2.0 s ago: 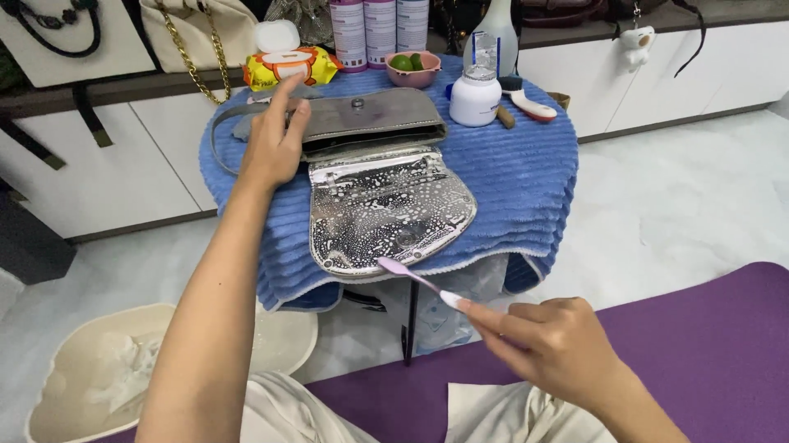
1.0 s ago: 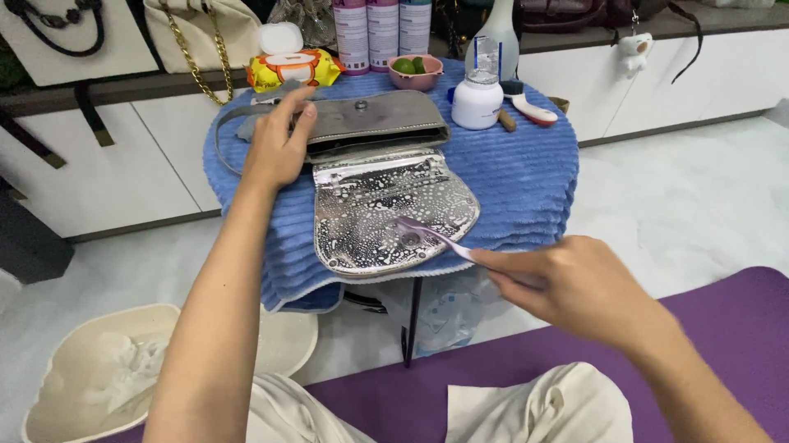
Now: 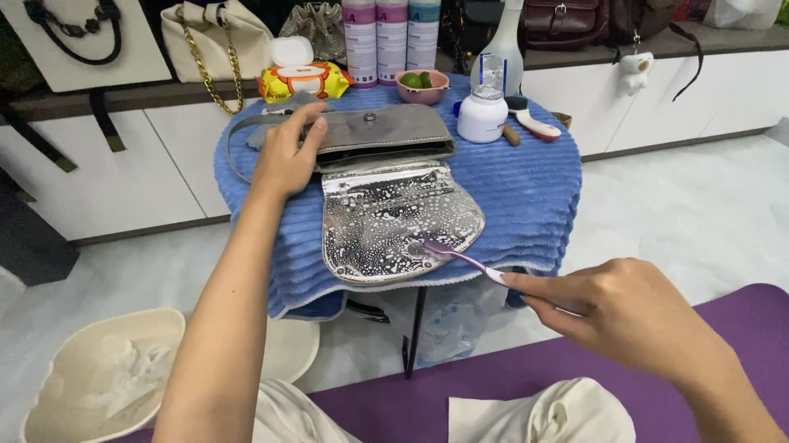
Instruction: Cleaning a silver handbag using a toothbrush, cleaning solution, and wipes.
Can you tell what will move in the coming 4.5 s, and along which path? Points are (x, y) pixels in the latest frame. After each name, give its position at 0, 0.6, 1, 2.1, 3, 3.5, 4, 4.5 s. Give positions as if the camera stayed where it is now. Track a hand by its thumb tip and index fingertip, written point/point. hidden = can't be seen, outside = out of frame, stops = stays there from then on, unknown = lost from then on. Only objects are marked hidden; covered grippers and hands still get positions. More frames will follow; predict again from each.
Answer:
silver handbag: (390, 185) (389, 185) (393, 183) (388, 164) (386, 168) (385, 169) (387, 178) (390, 181)
purple and white toothbrush: (493, 274) (460, 270) (451, 251) (462, 155) (442, 115) (498, 124) (405, 142) (497, 138)
left hand: (323, 122)/(323, 107) (322, 125)/(323, 109) (325, 123)/(326, 108) (326, 109)/(326, 116) (338, 115)/(332, 122) (334, 110)/(334, 129) (351, 124)/(345, 126) (348, 126)/(345, 125)
right hand: (550, 318)/(513, 288) (513, 302)/(478, 276) (486, 279)/(464, 255) (485, 163)/(487, 147) (478, 111)/(486, 104) (524, 127)/(534, 125) (403, 141)/(413, 146) (524, 133)/(532, 143)

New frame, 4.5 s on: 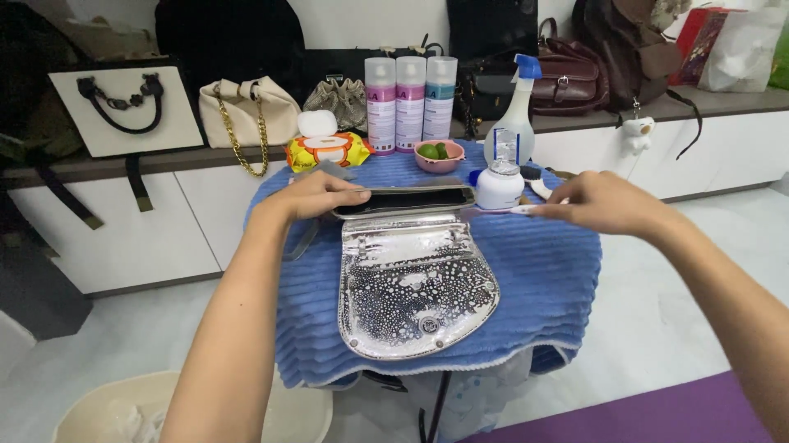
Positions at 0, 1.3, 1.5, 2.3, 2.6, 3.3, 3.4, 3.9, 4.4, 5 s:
purple and white toothbrush: (515, 210) (472, 228) (523, 227) (494, 230) (470, 240) (421, 248) (445, 248) (403, 256) (377, 254) (359, 257)
left hand: (368, 198)/(363, 194) (369, 208)/(360, 195) (364, 210)/(359, 196) (372, 216)/(363, 189) (372, 218)/(361, 189) (373, 223)/(361, 191) (374, 223)/(360, 190) (371, 221)/(360, 191) stops
right hand: (543, 209)/(550, 216) (499, 226)/(510, 233) (551, 230)/(560, 238) (519, 241)/(507, 231) (494, 259)/(479, 249) (441, 266)/(435, 264) (468, 258)/(452, 258) (418, 272)/(410, 270) (400, 271)/(394, 272) (374, 265)/(378, 281)

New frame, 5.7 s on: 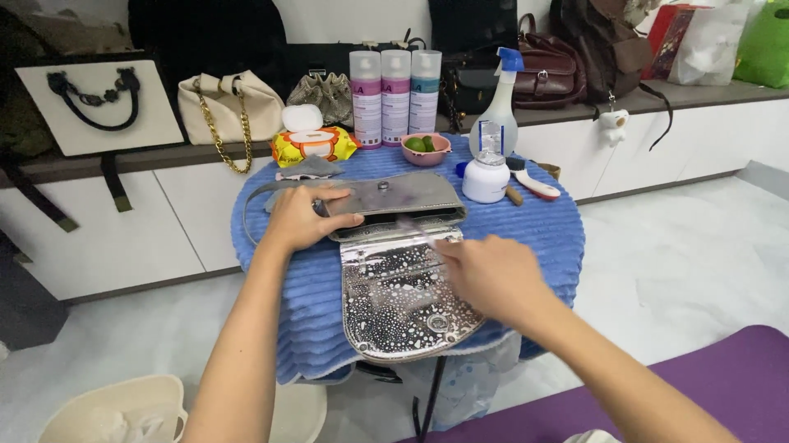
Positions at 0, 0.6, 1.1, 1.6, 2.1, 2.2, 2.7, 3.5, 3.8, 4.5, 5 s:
purple and white toothbrush: (432, 241) (485, 235) (486, 223) (479, 208) (495, 198) (494, 198) (475, 197) (444, 192) (468, 189) (438, 194) (424, 203)
left hand: (360, 220)/(348, 193) (364, 221)/(351, 193) (369, 207)/(374, 199) (368, 202)/(373, 194) (365, 201)/(371, 195) (365, 199)/(371, 194) (364, 198)/(372, 195) (365, 198)/(371, 191) (367, 179)/(344, 213) (364, 169)/(360, 204) (341, 161)/(365, 194)
right hand: (450, 261)/(442, 254) (514, 254)/(491, 237) (509, 240)/(487, 227) (508, 220)/(489, 216) (523, 203)/(517, 196) (521, 204)/(515, 200) (500, 200)/(488, 205) (470, 195)/(472, 206) (491, 191)/(493, 199) (462, 199)/(463, 204) (445, 209)/(447, 211)

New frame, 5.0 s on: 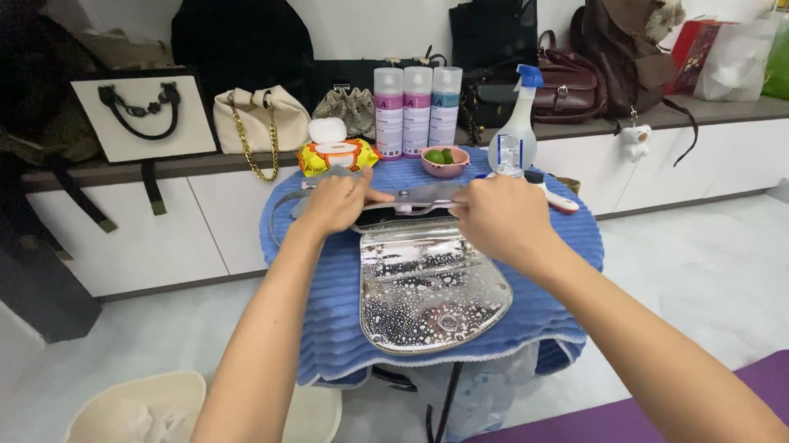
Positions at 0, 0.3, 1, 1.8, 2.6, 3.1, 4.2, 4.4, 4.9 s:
purple and white toothbrush: (445, 206) (411, 209) (393, 244) (396, 257) (469, 274) stops
left hand: (366, 164)/(388, 197) (356, 159)/(389, 195) (357, 171)/(387, 209) (360, 175)/(386, 210) (274, 174)/(285, 180) (303, 177)/(303, 179) (328, 139)/(327, 137) (326, 135)/(325, 135) (337, 134)/(338, 136)
right hand: (466, 211)/(468, 214) (429, 214)/(434, 215) (413, 249)/(412, 250) (416, 271)/(410, 266) (494, 218)/(485, 209) (451, 171)/(446, 160) (438, 193)/(428, 181) stops

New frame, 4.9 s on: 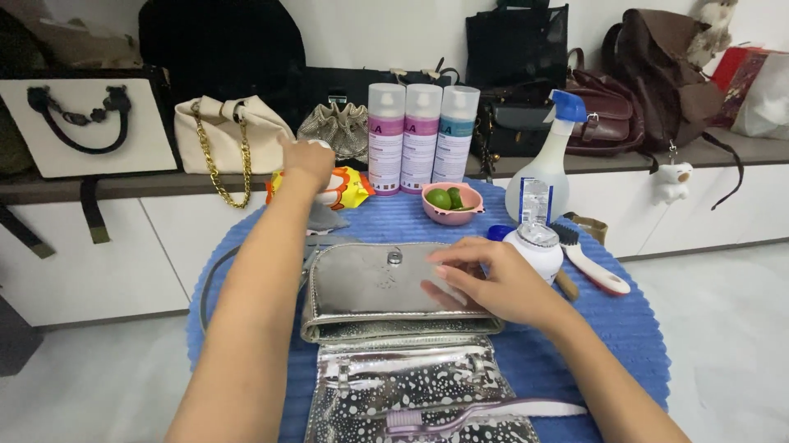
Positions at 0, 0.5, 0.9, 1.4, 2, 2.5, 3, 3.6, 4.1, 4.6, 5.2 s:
silver handbag: (404, 345) (404, 345) (404, 345) (404, 345) (409, 338) (411, 356) (400, 357) stops
white wet wipe: hidden hidden hidden (322, 154) (413, 194) (456, 330) (493, 356) (372, 342) (436, 350) (469, 355) (349, 317)
left hand: (318, 162)/(321, 163) (306, 174)/(308, 171) (318, 175)/(314, 170) (316, 123)/(319, 121) (420, 174)/(402, 157) (443, 372)/(460, 352) (512, 387)/(479, 348) (401, 395)/(355, 345) (447, 390)/(407, 351) (522, 387)/(451, 367) (369, 363)/(315, 329)
right hand: (443, 278)/(428, 262) (445, 276)/(429, 262) (444, 276)/(429, 261) (436, 281)/(427, 263) (438, 334)/(424, 269) (439, 304)/(426, 274) (437, 314)/(427, 289) (432, 313)/(423, 287) (427, 313)/(418, 287) (426, 318)/(414, 292) (432, 302)/(422, 279)

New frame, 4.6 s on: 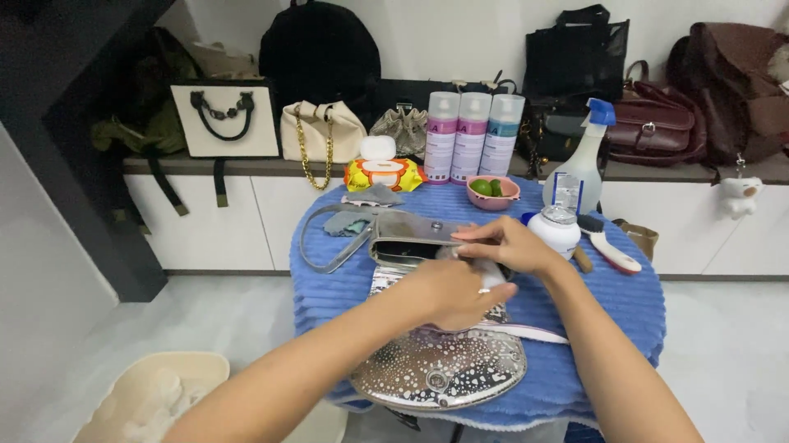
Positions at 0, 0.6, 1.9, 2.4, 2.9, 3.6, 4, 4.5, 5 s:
silver handbag: (438, 295) (439, 293) (436, 291) (447, 304) (446, 312) (447, 301) stops
white wet wipe: (485, 273) (404, 244) hidden hidden hidden (455, 257) (492, 191) (555, 236) (556, 276)
left hand: (515, 284)/(474, 291) (415, 273)/(381, 253) (434, 220)/(429, 237) (496, 256)/(502, 248) (511, 280)/(522, 273) (429, 247)/(451, 248) (448, 224)/(495, 196) (403, 279)/(424, 234) (397, 235)/(403, 207)
right hand: (458, 254)/(452, 238) (465, 245)/(459, 231) (478, 210)/(458, 235) (508, 190)/(458, 231) (506, 187)/(456, 227) (485, 192)/(451, 228) (482, 213)/(474, 204) (560, 253)/(562, 250) (563, 261)/(564, 271)

